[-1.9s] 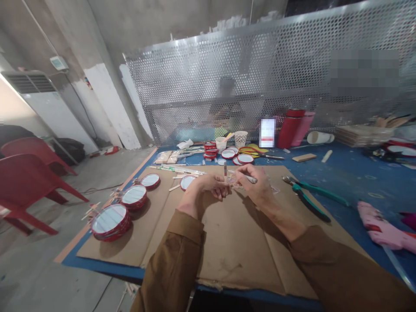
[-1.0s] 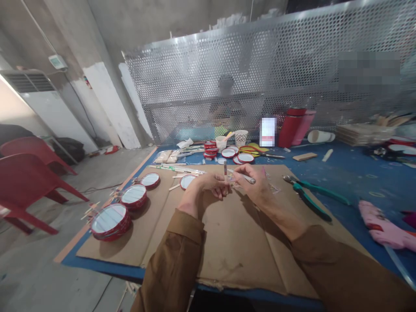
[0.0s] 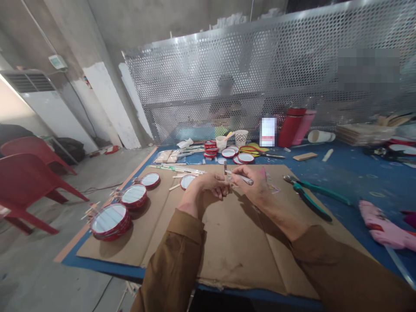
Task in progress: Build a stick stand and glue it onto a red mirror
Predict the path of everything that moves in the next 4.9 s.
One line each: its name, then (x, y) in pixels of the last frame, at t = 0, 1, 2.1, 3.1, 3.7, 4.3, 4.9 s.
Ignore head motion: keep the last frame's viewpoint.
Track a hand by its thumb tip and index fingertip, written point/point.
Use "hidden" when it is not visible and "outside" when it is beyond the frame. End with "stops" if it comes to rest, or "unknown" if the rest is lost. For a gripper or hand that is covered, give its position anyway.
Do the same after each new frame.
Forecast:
white marker pen: (243, 178) (244, 177) (244, 177) (243, 178) (251, 173) (251, 172) (248, 175)
right hand: (232, 174)/(233, 176) (233, 174)/(234, 176) (234, 173)/(234, 175) (233, 174)/(233, 176) (241, 167)/(239, 168) (242, 163)/(237, 168) (238, 168)/(236, 170)

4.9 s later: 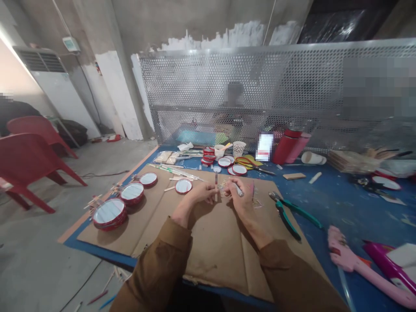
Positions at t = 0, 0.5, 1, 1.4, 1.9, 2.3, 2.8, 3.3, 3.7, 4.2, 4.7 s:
dark-colored wooden craft stick: (216, 187) (221, 186) (229, 190) (242, 206) (239, 202) (244, 207) stops
white marker pen: (237, 188) (244, 188) (256, 188) (263, 195) (267, 192) (281, 200) (264, 212) (269, 209) (268, 208) (270, 206) (270, 205)
left hand: (223, 191)/(218, 197) (226, 189)/(224, 198) (232, 194)/(230, 204) (247, 210)/(243, 222) (248, 204)/(245, 219) (250, 213)/(249, 226) (249, 211)/(246, 227) stops
right hand: (229, 181)/(227, 182) (239, 180)/(236, 179) (254, 180)/(245, 178) (257, 180)/(250, 186) (255, 179)/(255, 182) (264, 183)/(263, 191) (249, 195)/(249, 205) (255, 192)/(252, 201) (254, 191)/(252, 200) stops

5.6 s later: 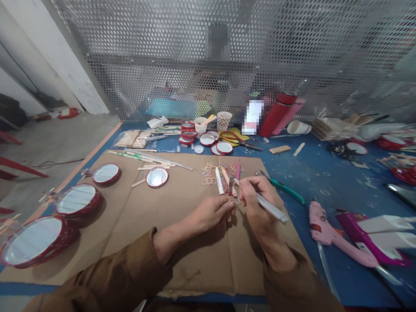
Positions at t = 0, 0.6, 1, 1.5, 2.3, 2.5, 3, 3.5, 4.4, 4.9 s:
right hand: (243, 180)/(240, 189) (242, 180)/(240, 191) (241, 180)/(239, 190) (237, 181)/(237, 195) (235, 183)/(236, 197) (234, 183)/(236, 198) (236, 182)/(238, 198) (235, 183)/(236, 197) stops

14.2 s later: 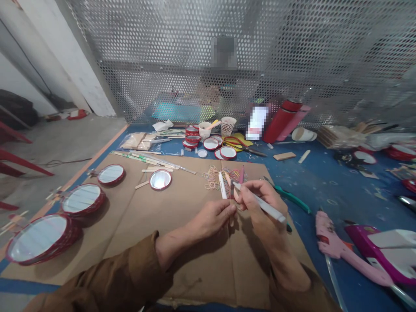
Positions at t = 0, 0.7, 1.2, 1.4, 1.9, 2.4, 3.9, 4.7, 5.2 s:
right hand: (241, 186)/(241, 191) (245, 185)/(243, 190) (243, 186)/(242, 192) (243, 187)/(241, 193) (242, 186)/(241, 191) (246, 187)/(244, 195) (239, 190)/(240, 201) (238, 189)/(239, 199) (240, 189)/(239, 197)

